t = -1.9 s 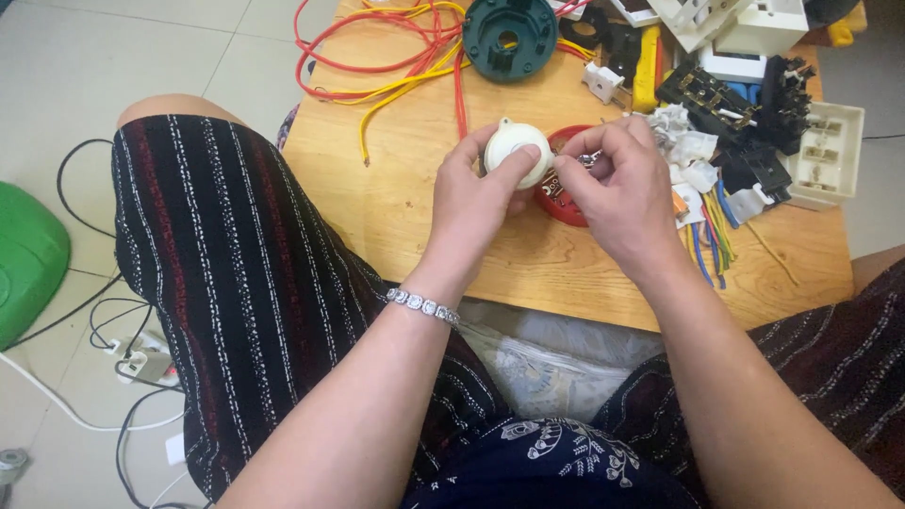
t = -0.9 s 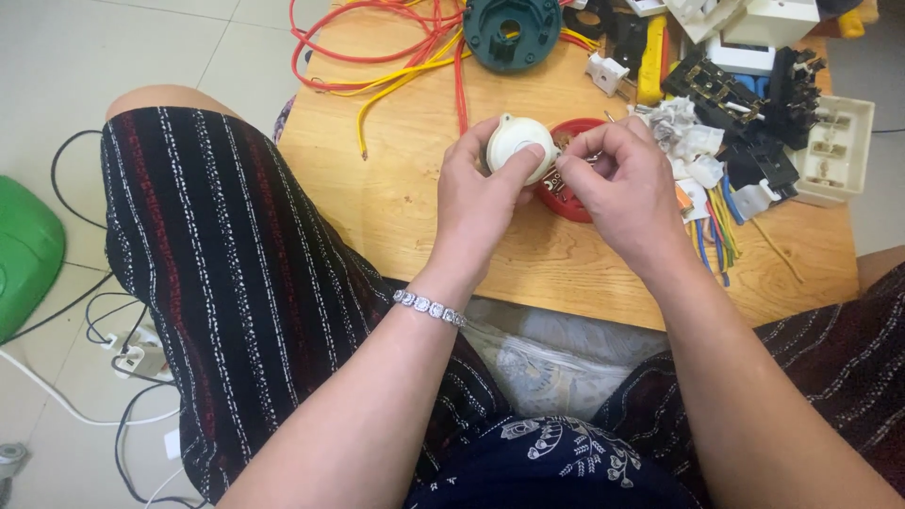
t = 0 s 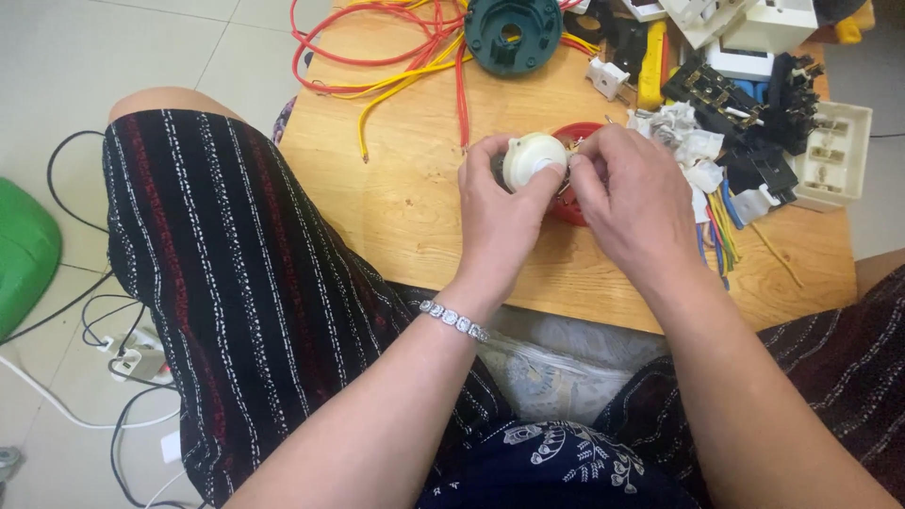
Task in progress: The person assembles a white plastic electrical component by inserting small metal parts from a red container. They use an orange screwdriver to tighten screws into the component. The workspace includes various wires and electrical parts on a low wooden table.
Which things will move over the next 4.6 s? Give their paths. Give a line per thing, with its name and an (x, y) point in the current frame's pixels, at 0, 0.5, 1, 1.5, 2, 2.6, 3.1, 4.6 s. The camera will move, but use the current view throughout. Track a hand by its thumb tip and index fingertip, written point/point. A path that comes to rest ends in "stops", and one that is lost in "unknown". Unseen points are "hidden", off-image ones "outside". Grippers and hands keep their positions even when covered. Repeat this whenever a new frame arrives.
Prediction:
left hand: (560, 170)/(512, 141) (557, 180)/(515, 143) (564, 171)/(524, 123) (564, 174)/(529, 123) (563, 176)/(531, 126) (562, 183)/(532, 132) stops
right hand: (576, 161)/(584, 165) (569, 167)/(570, 182) (587, 142)/(570, 170) (590, 152)/(575, 169) (588, 146)/(585, 167) (599, 141)/(572, 167) (590, 147)/(574, 169) (595, 155)/(576, 177)

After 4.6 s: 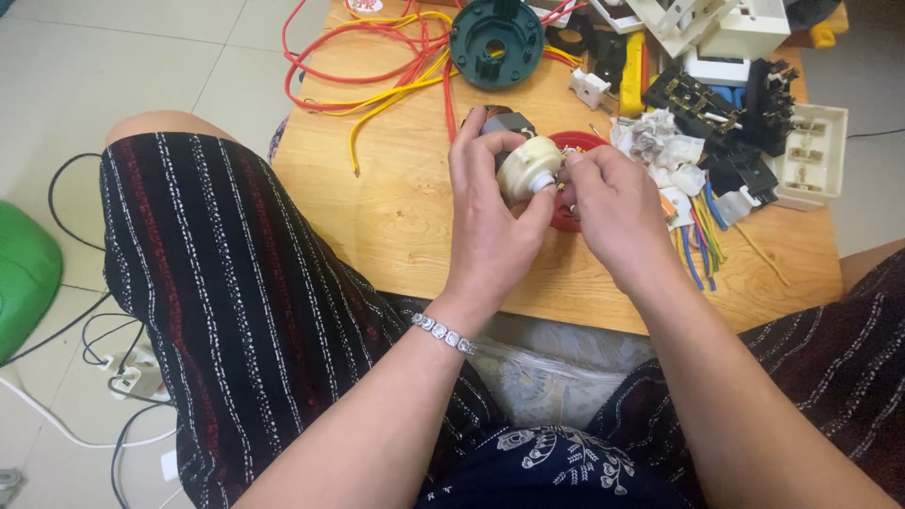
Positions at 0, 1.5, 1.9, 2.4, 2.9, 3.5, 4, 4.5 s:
white round plastic gearbox with motor: (529, 168) (530, 167) (529, 165) (532, 166) (533, 166) (497, 160) stops
left hand: (553, 188)/(520, 143) (554, 188)/(521, 143) (553, 186)/(518, 140) (556, 188)/(522, 141) (556, 187)/(523, 139) (516, 182)/(486, 132) stops
right hand: (578, 159)/(562, 180) (572, 153)/(561, 179) (569, 153)/(561, 175) (571, 161)/(556, 176) (577, 160)/(560, 174) (576, 201)/(561, 194) (562, 207)/(557, 197) (570, 196)/(566, 193)

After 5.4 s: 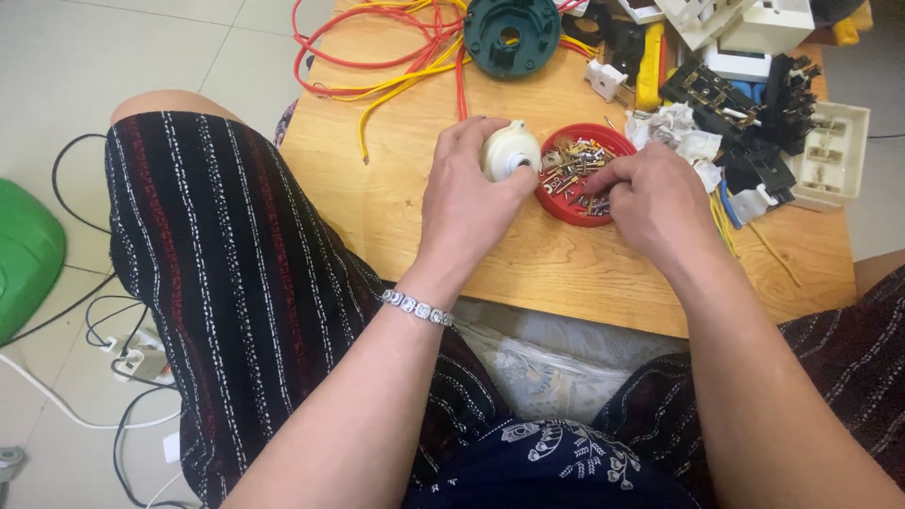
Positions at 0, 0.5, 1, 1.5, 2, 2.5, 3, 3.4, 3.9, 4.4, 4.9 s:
white round plastic gearbox with motor: (511, 151) (510, 152) (511, 151) (510, 153) (512, 155) (502, 145) (523, 166) (534, 175) stops
small metal screw: hidden hidden hidden hidden hidden (571, 154) (556, 151) (553, 155) (552, 155) (551, 157) hidden
left hand: (526, 175)/(503, 127) (525, 176)/(503, 127) (526, 175)/(504, 126) (524, 176)/(503, 129) (528, 179)/(506, 130) (516, 161)/(494, 120) (538, 194)/(520, 142) (545, 203)/(531, 149) stops
right hand: (625, 185)/(591, 191) (602, 194)/(563, 193) (597, 193)/(560, 194) (573, 193)/(566, 183) (567, 196)/(564, 194) (576, 161)/(579, 141) (567, 160)/(569, 145) (557, 162)/(559, 147) (554, 166)/(558, 152) (554, 168)/(561, 160) (560, 162)/(567, 168)

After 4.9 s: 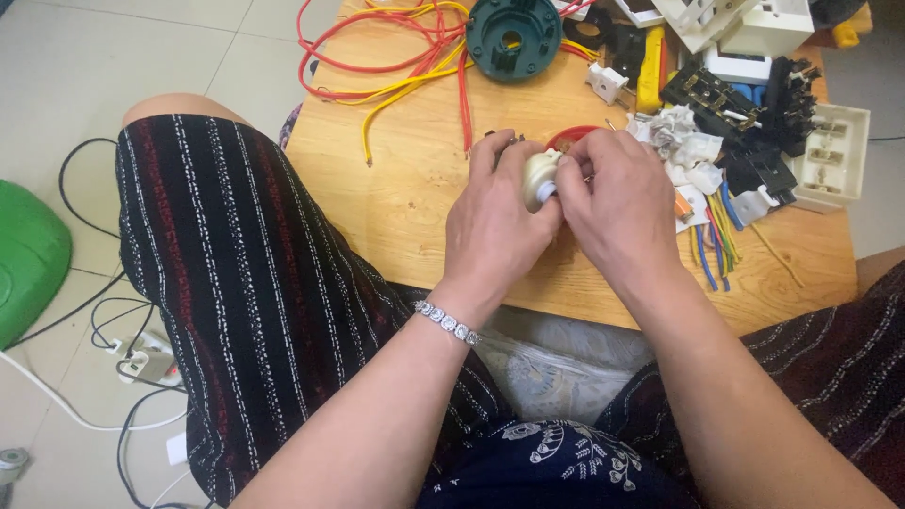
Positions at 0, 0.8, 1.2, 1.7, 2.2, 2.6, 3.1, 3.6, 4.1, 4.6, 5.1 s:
white round plastic gearbox with motor: (540, 177) (541, 182) (541, 183) (543, 182) (540, 179) (540, 183) (539, 191) stops
left hand: (554, 203)/(539, 151) (555, 207)/(540, 157) (557, 206)/(542, 156) (556, 208)/(541, 158) (555, 207)/(540, 153) (556, 206)/(540, 156) (559, 215)/(539, 164) (574, 216)/(543, 166) (566, 216)/(540, 169) (558, 214)/(539, 163) (556, 214)/(536, 164)
right hand: (564, 161)/(572, 167) (567, 162)/(576, 174) (569, 161)/(579, 173) (569, 158)/(578, 170) (568, 153)/(575, 169) (564, 154)/(571, 176) (566, 159)/(574, 179) (557, 172)/(566, 191) stops

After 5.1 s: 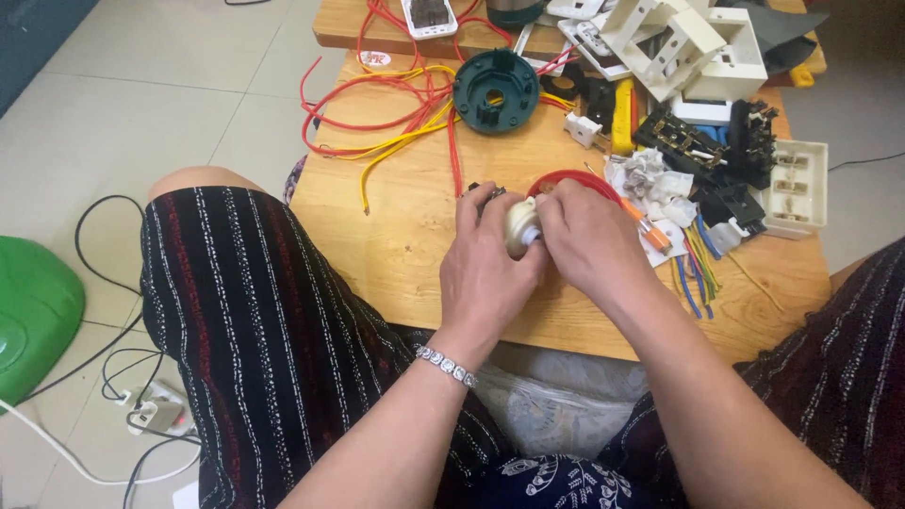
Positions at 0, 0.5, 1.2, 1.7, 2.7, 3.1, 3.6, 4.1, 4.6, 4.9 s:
white round plastic gearbox with motor: (522, 226) (521, 227) (519, 225) (513, 218) (465, 195) (470, 197) (469, 194) (472, 193) (476, 200) (480, 215)
small metal screw: hidden hidden hidden hidden (493, 178) (498, 180) (498, 178) (472, 164) hidden hidden
left hand: (539, 247)/(519, 203) (538, 250)/(520, 204) (538, 247)/(516, 200) (532, 237)/(507, 194) (477, 191)/(439, 188) (482, 190)/(441, 191) (483, 189)/(442, 189) (488, 198)/(429, 183) (500, 216)/(448, 176) (496, 235)/(475, 190)
right hand: (546, 202)/(551, 221) (547, 208)/(552, 214) (540, 208)/(543, 214) (545, 187)/(544, 204) (489, 209)/(499, 204) (486, 220)/(496, 224) (488, 225)/(477, 221) (495, 204)/(498, 189) (503, 202)/(495, 181) (502, 214)/(492, 189)

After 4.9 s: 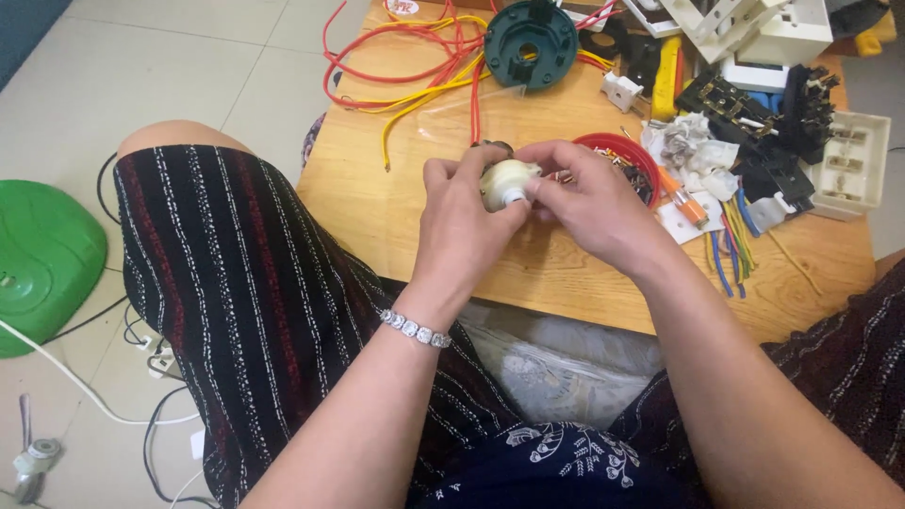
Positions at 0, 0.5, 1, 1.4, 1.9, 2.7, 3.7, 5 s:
right hand: (532, 184)/(521, 156) (616, 195)/(610, 181) (619, 203)/(598, 199) (602, 204)/(598, 198) (613, 205)/(596, 196) (590, 209)/(590, 204) (597, 211)/(585, 207) (610, 152)/(602, 149)

